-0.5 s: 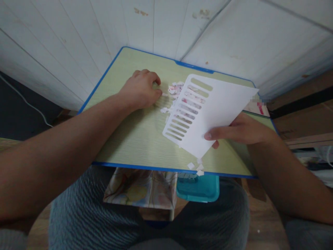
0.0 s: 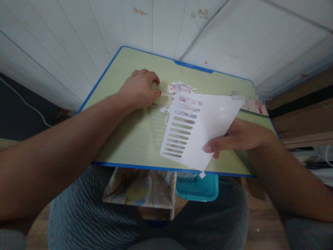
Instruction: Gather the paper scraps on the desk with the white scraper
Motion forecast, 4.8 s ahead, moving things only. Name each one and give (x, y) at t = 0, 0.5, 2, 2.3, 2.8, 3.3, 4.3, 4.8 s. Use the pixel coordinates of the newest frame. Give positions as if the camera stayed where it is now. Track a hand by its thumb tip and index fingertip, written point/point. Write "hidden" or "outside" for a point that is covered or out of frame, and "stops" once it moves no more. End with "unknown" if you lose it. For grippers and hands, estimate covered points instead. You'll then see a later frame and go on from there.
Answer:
white slotted plastic scraper: (199, 128) (196, 125) (199, 110) (195, 114) (196, 126) (197, 125) (213, 92) (207, 95)
right hand: (201, 154)/(208, 152) (196, 151)/(203, 151) (191, 141)/(201, 143) (191, 144)/(202, 147) (199, 155)/(204, 153) (200, 152)/(204, 151) (193, 121)/(203, 127) (184, 125)/(196, 133)

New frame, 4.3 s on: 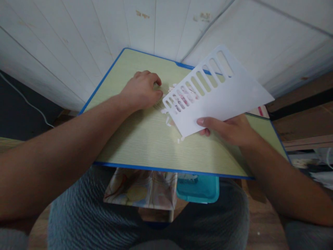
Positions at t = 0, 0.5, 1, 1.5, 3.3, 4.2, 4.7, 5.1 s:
white slotted plastic scraper: (215, 94) (209, 97) (202, 115) (203, 109) (208, 100) (202, 117) (203, 119) (200, 127)
right hand: (194, 123)/(204, 128) (185, 127)/(197, 134) (194, 143)/(205, 145) (193, 139)/(203, 143) (185, 138)/(203, 149) (196, 148)/(206, 149) (201, 149)/(211, 150) (201, 156)/(207, 154)

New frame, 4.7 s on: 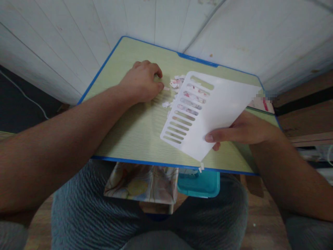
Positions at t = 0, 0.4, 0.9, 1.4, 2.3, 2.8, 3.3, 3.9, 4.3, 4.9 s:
white slotted plastic scraper: (206, 112) (203, 121) (253, 60) (270, 111) (255, 112) (265, 129) (267, 126) (268, 126) (273, 125) (268, 125)
left hand: (162, 85)/(162, 79) (161, 86)/(161, 79) (158, 84)/(160, 78) (157, 80)/(158, 75) (156, 77)/(154, 74) (155, 79)/(155, 78) (155, 63)/(155, 70) (159, 71)/(160, 72) (160, 73)/(162, 71) (160, 72)/(163, 71)
right hand: (203, 144)/(213, 145) (203, 151)/(209, 149) (220, 90)/(225, 99) (241, 115)/(238, 121) (233, 115)/(227, 125) (238, 128)/(230, 145) (241, 126)/(231, 137) (239, 126)/(234, 136) (243, 126)/(238, 136) (239, 132)/(233, 145)

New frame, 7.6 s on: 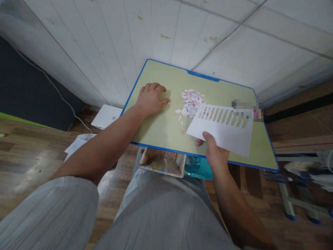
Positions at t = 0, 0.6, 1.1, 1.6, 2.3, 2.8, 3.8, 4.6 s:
white slotted plastic scraper: (222, 128) (218, 126) (215, 126) (208, 127) (225, 125) (213, 114) (213, 105) (226, 131)
left hand: (168, 100)/(166, 92) (166, 97)/(172, 94) (169, 96)/(166, 94) (161, 95)/(163, 93) (163, 100)/(170, 95) (157, 95)/(161, 90) stops
right hand: (204, 132)/(200, 142) (202, 131)/(200, 144) (198, 133)/(197, 146) (192, 137)/(192, 147) (208, 128)/(205, 136) (197, 120)/(195, 129) (196, 114)/(195, 123) (207, 137)/(208, 150)

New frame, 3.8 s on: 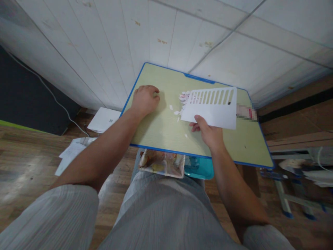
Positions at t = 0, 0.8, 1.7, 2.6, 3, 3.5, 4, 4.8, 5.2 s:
white slotted plastic scraper: (210, 107) (224, 131) (238, 141) (231, 117) (234, 119) (230, 118) (222, 123) (220, 131) (216, 132)
left hand: (157, 97)/(160, 94) (156, 97)/(159, 95) (156, 95)/(158, 93) (158, 91)/(159, 87) (161, 88)/(162, 83) (162, 87)/(162, 83) (162, 87)/(164, 84) (162, 98)/(166, 92) (162, 98)/(166, 95)
right hand: (195, 116)/(194, 124) (206, 138)/(207, 151) (219, 147)/(222, 158) (211, 123)/(209, 131) (213, 124)/(211, 135) (210, 125)/(209, 135) (204, 130)/(204, 144) (200, 137)/(201, 150) (197, 142)/(200, 154)

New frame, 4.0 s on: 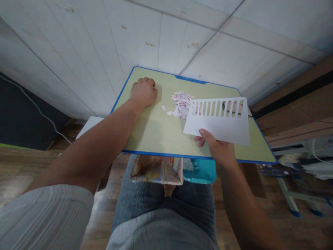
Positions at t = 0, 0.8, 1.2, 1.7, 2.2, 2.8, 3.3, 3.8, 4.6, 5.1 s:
white slotted plastic scraper: (218, 119) (217, 127) (213, 129) (206, 133) (217, 110) (181, 90) (197, 107) (228, 123) (227, 132) (230, 131)
left hand: (153, 89)/(155, 86) (154, 100)/(157, 94) (154, 100)/(157, 97) (153, 100)/(158, 96) (152, 98)/(156, 96) stops
right hand: (200, 129)/(202, 144) (196, 136)/(199, 151) (194, 142)/(199, 155) (189, 148)/(193, 159) (194, 121)/(195, 132) (168, 107)/(174, 118) (182, 125)/(188, 135) (207, 133)/(213, 144) (211, 141)/(219, 149) (213, 140)/(220, 147)

